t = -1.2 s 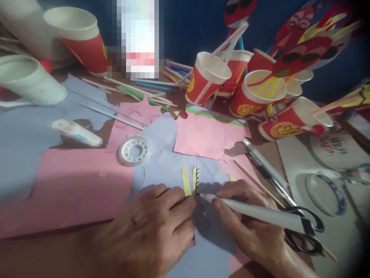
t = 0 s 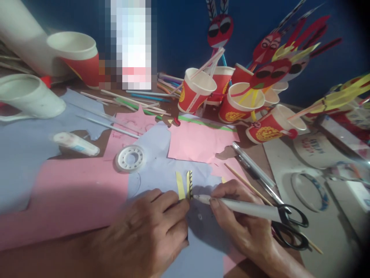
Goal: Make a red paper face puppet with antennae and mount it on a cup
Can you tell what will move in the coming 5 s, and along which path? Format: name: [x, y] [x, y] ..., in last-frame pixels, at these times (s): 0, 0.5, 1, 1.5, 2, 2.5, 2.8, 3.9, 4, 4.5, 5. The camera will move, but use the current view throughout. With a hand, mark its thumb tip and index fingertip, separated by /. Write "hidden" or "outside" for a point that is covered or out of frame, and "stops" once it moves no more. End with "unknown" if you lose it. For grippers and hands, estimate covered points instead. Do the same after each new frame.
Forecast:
white marker pen: [243, 207] [239, 207] [237, 206] [242, 204] [240, 205] [239, 205] [237, 204] [240, 203] [240, 203] [235, 201] [241, 199]
left hand: [190, 232]/[186, 236] [188, 235]/[184, 237] [185, 234]/[181, 241] [185, 236]/[183, 240] [185, 236]/[180, 241] [186, 235]/[179, 243] [185, 237]/[179, 243] [180, 237]/[176, 247] [180, 236]/[176, 246] [184, 236]/[177, 246] [187, 235]/[178, 246]
right hand: [211, 200]/[215, 205] [210, 200]/[212, 204] [207, 199]/[210, 204] [211, 196]/[213, 200] [211, 196]/[213, 199] [210, 198]/[212, 200] [209, 197]/[211, 201] [211, 195]/[213, 199] [210, 195]/[212, 200] [207, 193]/[209, 198] [212, 190]/[214, 195]

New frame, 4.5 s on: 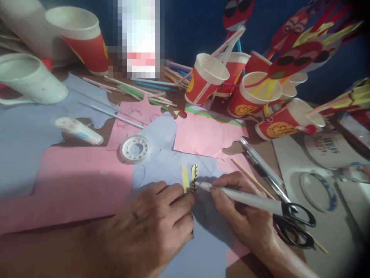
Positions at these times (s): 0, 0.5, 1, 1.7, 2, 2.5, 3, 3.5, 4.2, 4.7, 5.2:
white marker pen: [244, 197] [251, 195] [249, 195] [244, 194] [243, 194] [250, 193] [244, 192] [240, 191] [246, 189] [240, 189] [238, 187]
right hand: [214, 188]/[216, 192] [220, 184]/[222, 190] [220, 185]/[221, 190] [216, 184]/[217, 188] [214, 185]/[215, 188] [220, 182]/[221, 183] [216, 182]/[217, 186] [212, 181]/[213, 184] [216, 180]/[217, 181] [213, 179]/[213, 182] [211, 178]/[211, 179]

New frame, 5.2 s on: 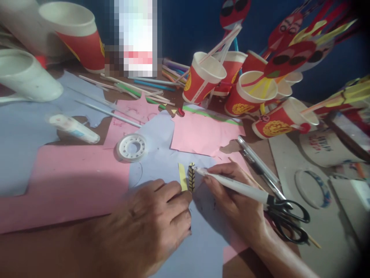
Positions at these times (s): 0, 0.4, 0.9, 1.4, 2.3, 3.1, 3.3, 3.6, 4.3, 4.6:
white marker pen: [234, 185] [251, 184] [250, 178] [244, 179] [248, 205] [238, 214] [237, 214] [236, 212] [231, 212] [230, 209]
left hand: [187, 226]/[180, 233] [189, 226]/[183, 227] [186, 226]/[186, 222] [186, 220]/[185, 221] [148, 195]/[157, 205] [180, 214]/[176, 203] [180, 213]/[176, 204] [180, 215]/[173, 205] [179, 216]/[171, 208] [180, 216]/[171, 208]
right hand: [208, 176]/[208, 176] [222, 177]/[225, 170] [226, 170]/[227, 164] [222, 172]/[221, 169] [218, 192]/[217, 190] [212, 201]/[212, 207] [211, 201]/[211, 209] [210, 200]/[211, 204] [208, 200]/[206, 205] [207, 197]/[206, 202]

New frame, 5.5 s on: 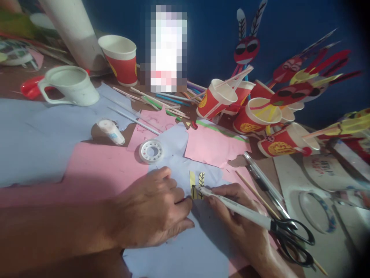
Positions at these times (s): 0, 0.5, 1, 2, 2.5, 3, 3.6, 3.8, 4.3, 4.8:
white marker pen: [237, 208] [233, 204] [229, 203] [242, 198] [249, 218] [244, 225] [249, 224] [248, 223] [243, 221] [244, 218]
right hand: [214, 195]/[214, 197] [210, 194]/[210, 191] [210, 195]/[207, 190] [219, 189]/[219, 183] [222, 206]/[224, 211] [219, 211]/[218, 215] [217, 206]/[218, 209] [215, 203]/[217, 207] [212, 203]/[215, 209] [214, 200]/[215, 205]

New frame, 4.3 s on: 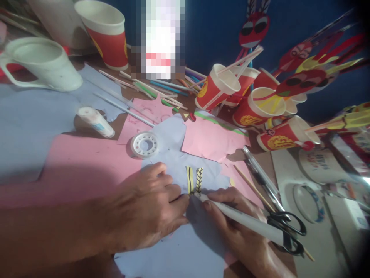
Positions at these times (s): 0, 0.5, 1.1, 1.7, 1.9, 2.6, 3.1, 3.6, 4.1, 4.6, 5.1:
white marker pen: [243, 219] [244, 216] [243, 216] [242, 218] [241, 217] [245, 213] [244, 212] [241, 212] [237, 210] [244, 210] [241, 208]
right hand: [210, 200]/[214, 206] [212, 197]/[213, 202] [210, 199]/[211, 205] [209, 200]/[211, 204] [209, 199]/[211, 206] [211, 198]/[212, 198] [210, 197]/[212, 199] [207, 197]/[209, 200] [205, 196]/[206, 197] stops

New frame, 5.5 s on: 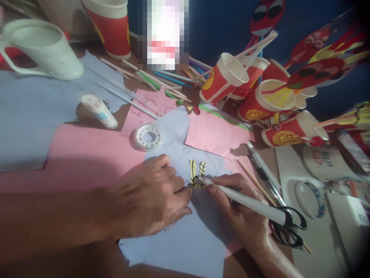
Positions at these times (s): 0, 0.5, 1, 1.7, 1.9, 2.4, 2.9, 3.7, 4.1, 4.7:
white marker pen: [245, 200] [243, 200] [238, 201] [242, 198] [241, 197] [243, 196] [242, 196] [238, 193] [242, 195] [235, 194]
right hand: [213, 185]/[214, 186] [209, 186]/[211, 186] [206, 186]/[207, 186] [210, 185]/[211, 184] [211, 183]/[211, 182] [212, 183]/[212, 181] [211, 184]/[211, 182] [212, 184]/[211, 177] [214, 183]/[211, 179] [210, 183]/[208, 178]

